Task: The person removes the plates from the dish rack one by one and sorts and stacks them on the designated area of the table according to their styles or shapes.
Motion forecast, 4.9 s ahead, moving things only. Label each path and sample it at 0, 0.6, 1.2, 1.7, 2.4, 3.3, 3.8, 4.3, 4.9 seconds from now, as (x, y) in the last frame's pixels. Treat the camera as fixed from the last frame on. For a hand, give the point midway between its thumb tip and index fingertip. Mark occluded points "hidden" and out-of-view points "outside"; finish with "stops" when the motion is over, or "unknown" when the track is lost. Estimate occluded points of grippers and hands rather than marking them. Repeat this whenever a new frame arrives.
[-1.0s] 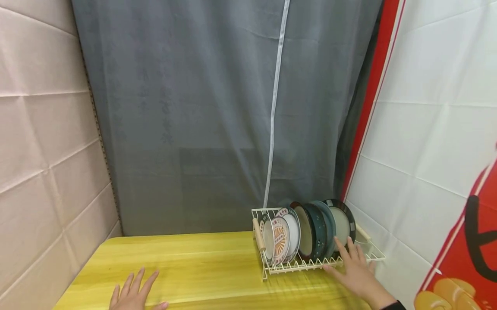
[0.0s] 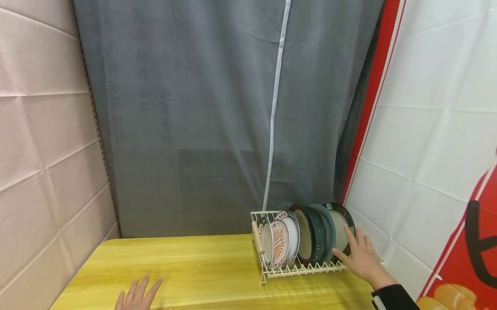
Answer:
cream plate with dark striped rim: (337, 230) (337, 230) (337, 230) (337, 230) (337, 230) (343, 223) (360, 212) (366, 197) (349, 193)
left hand: (166, 298) (173, 299) (182, 302) (189, 302) (201, 301) unknown
right hand: (344, 239) (347, 232) (348, 224) (353, 222) (349, 224) (364, 227) (384, 219) (392, 211) (378, 200)

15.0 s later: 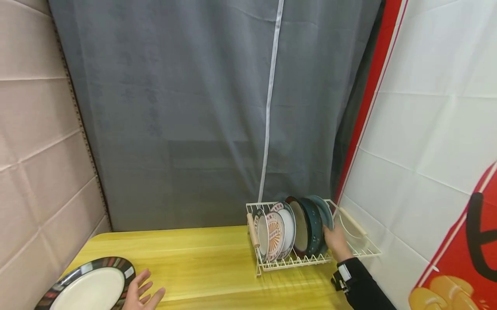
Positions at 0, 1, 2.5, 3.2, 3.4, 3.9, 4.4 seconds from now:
light blue plate: (319, 223) (340, 209) (331, 196) (306, 207) (298, 212) (279, 220) (266, 228)
left hand: (151, 282) (183, 266) (206, 236) (215, 228) (218, 228) (230, 229) (233, 229)
right hand: (329, 225) (362, 219) (354, 212) (330, 218) (322, 221) (302, 228) (291, 234)

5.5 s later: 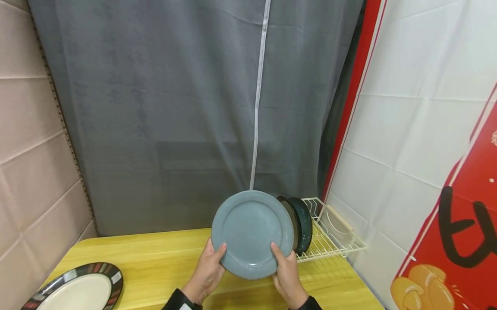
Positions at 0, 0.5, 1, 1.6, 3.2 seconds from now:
light blue plate: (252, 234) (248, 235) (234, 237) (205, 243) hidden
left hand: (224, 235) (220, 237) (205, 239) (176, 247) unknown
right hand: (275, 238) (279, 237) (289, 233) (307, 225) (327, 212)

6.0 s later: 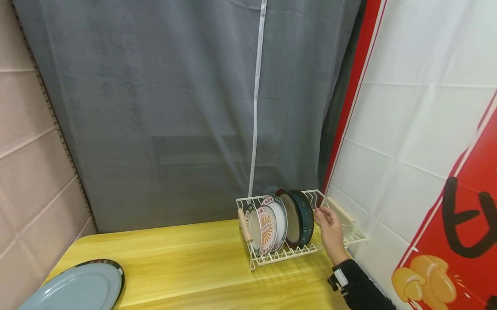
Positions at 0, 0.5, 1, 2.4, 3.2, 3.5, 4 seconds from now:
dark teal plate with white flowers: (301, 218) (301, 218) (301, 218) (301, 217) (316, 199) (322, 190) (321, 185)
right hand: (323, 210) (322, 210) (320, 212) (312, 215) (339, 203) (345, 197) (344, 196)

